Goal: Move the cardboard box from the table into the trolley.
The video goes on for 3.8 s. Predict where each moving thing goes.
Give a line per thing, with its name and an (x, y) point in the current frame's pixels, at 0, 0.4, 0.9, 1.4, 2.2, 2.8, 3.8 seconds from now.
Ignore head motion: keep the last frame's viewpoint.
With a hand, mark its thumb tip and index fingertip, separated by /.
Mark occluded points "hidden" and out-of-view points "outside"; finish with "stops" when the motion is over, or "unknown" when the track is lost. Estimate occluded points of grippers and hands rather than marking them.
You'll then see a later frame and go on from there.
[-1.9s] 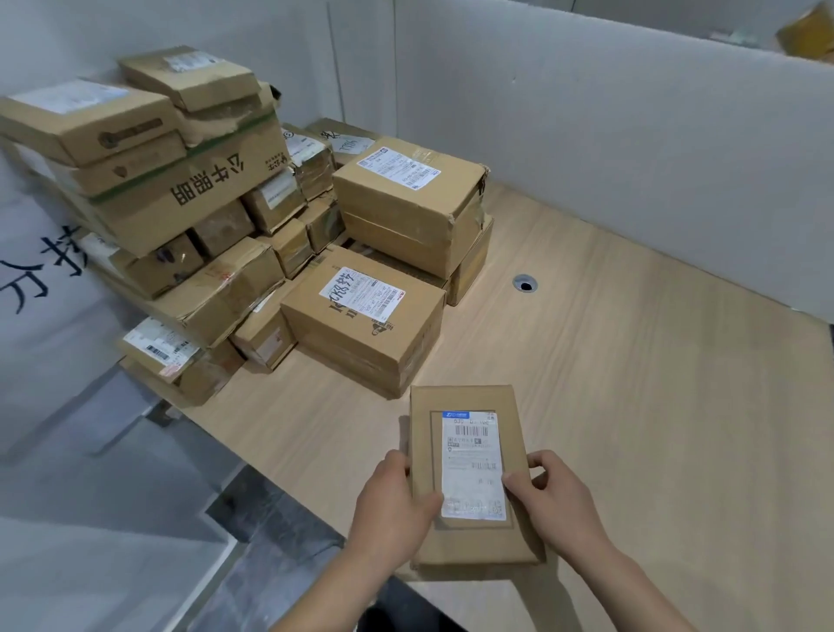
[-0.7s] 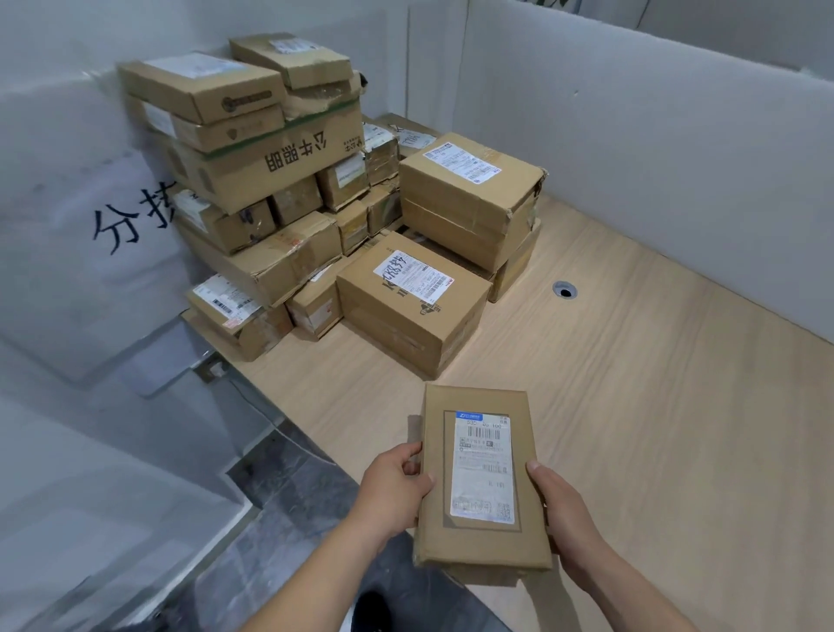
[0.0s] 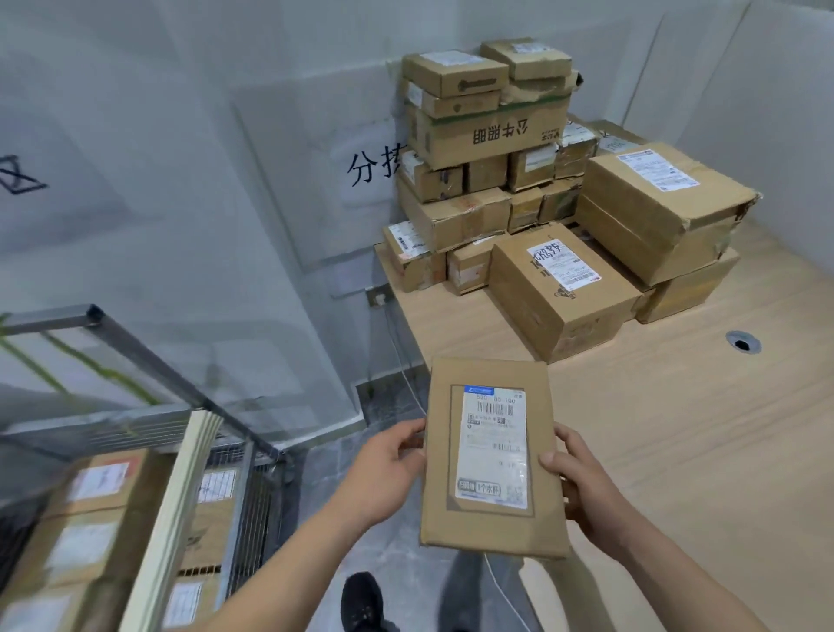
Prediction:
cardboard box with blue-topped label: (493, 453) (411, 452) (224, 560) outside outside outside outside
left hand: (418, 451)/(441, 423) (317, 486)/(331, 433) outside/(52, 603) outside outside outside outside
right hand: (543, 463)/(531, 426) (454, 461)/(439, 416) (184, 630)/(236, 509) outside outside outside outside

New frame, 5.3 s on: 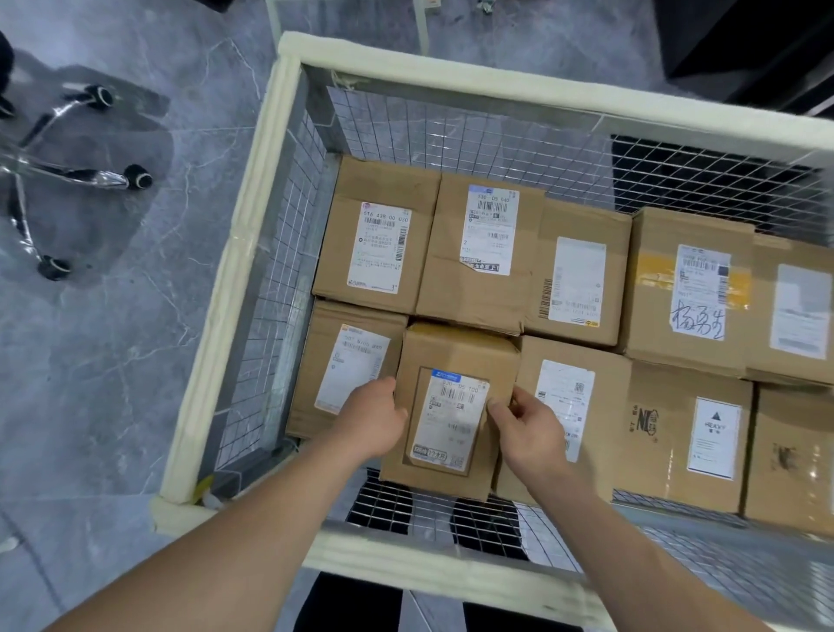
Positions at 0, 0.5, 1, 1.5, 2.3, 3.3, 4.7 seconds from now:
left hand: (400, 405)/(401, 395) (398, 385)/(396, 388) (404, 396)/(399, 365) (663, 401)/(626, 303) unknown
right hand: (493, 395)/(487, 397) (502, 389)/(512, 404) (499, 398)/(510, 414) (746, 416)/(749, 380) unknown

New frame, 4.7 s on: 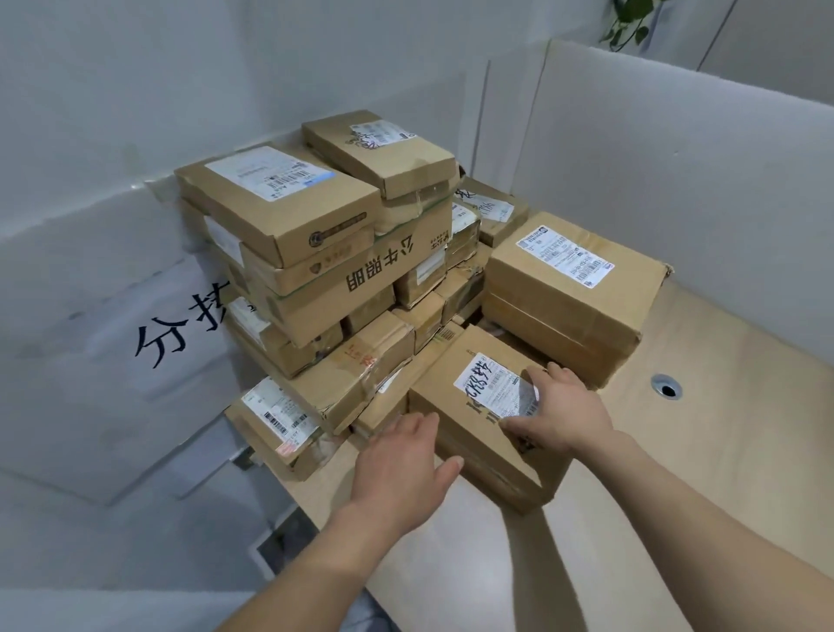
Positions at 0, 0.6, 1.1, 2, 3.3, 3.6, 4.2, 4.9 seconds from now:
cardboard box with black handwriting on label: (493, 410) (509, 478) (593, 628) outside hidden hidden hidden hidden
left hand: (458, 448)/(433, 403) (473, 512)/(447, 476) (517, 605)/(486, 573) outside outside unknown
right hand: (496, 421)/(527, 371) (507, 499)/(536, 420) (585, 619)/(589, 547) outside outside unknown

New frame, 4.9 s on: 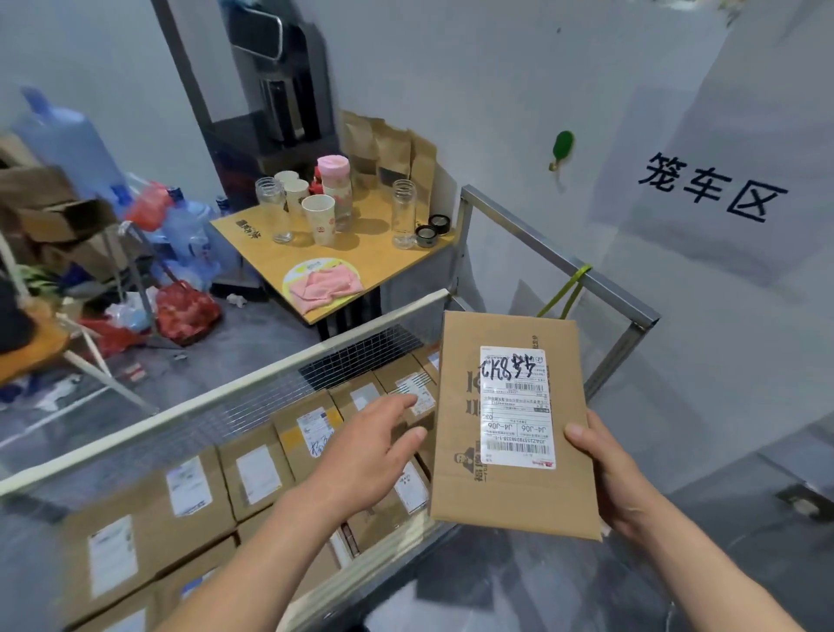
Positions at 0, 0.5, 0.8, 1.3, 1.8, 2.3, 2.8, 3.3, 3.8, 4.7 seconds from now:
cardboard box with black handwriting on label: (515, 420) (398, 379) (364, 386) (380, 413) (372, 460) (374, 473) (412, 463) (413, 470) (411, 475) (402, 439)
left hand: (420, 423)/(415, 387) (318, 399)/(314, 368) (289, 413)/(280, 384) (325, 449)/(313, 433) (325, 483)/(318, 478) (344, 489)/(339, 479) (388, 485)/(381, 478) (381, 489)/(383, 482) (384, 498)/(378, 485) (377, 435)/(366, 421)
right hand: (571, 429)/(548, 397) (431, 380)/(430, 363) (395, 376)/(393, 366) (400, 398)/(395, 399) (390, 444)/(393, 447) (393, 459)/(397, 463) (422, 447)/(421, 460) (418, 444)/(422, 451) (416, 455)/(417, 453) (410, 414)/(422, 404)

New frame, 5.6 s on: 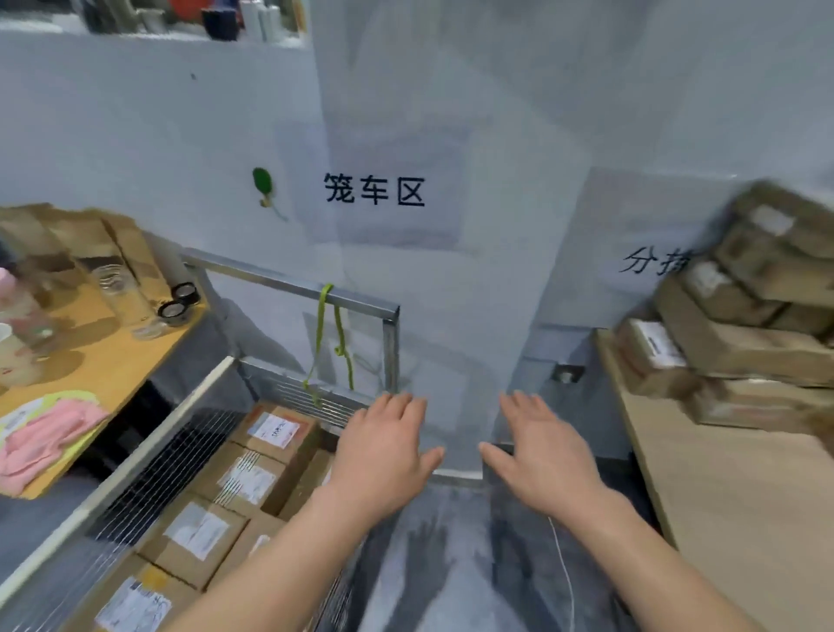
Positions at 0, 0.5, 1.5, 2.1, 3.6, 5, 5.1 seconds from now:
left hand: (445, 446)/(422, 404) (758, 471)/(722, 403) outside outside outside outside outside
right hand: (480, 436)/(502, 386) (807, 479)/(823, 444) outside outside outside outside outside

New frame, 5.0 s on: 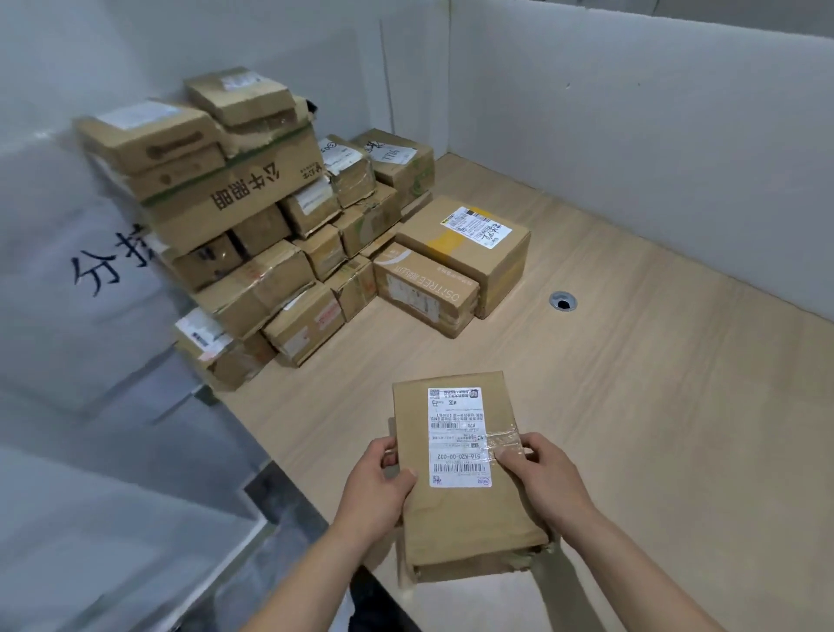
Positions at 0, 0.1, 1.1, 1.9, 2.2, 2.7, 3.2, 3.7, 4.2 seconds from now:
worn taped cardboard box with white label: (465, 469) (456, 487) outside outside outside outside outside outside hidden
left hand: (414, 468)/(408, 441) (400, 490)/(393, 461) outside outside outside outside outside unknown
right hand: (498, 448)/(501, 447) (486, 463)/(489, 458) outside/(310, 556) outside outside outside outside outside unknown

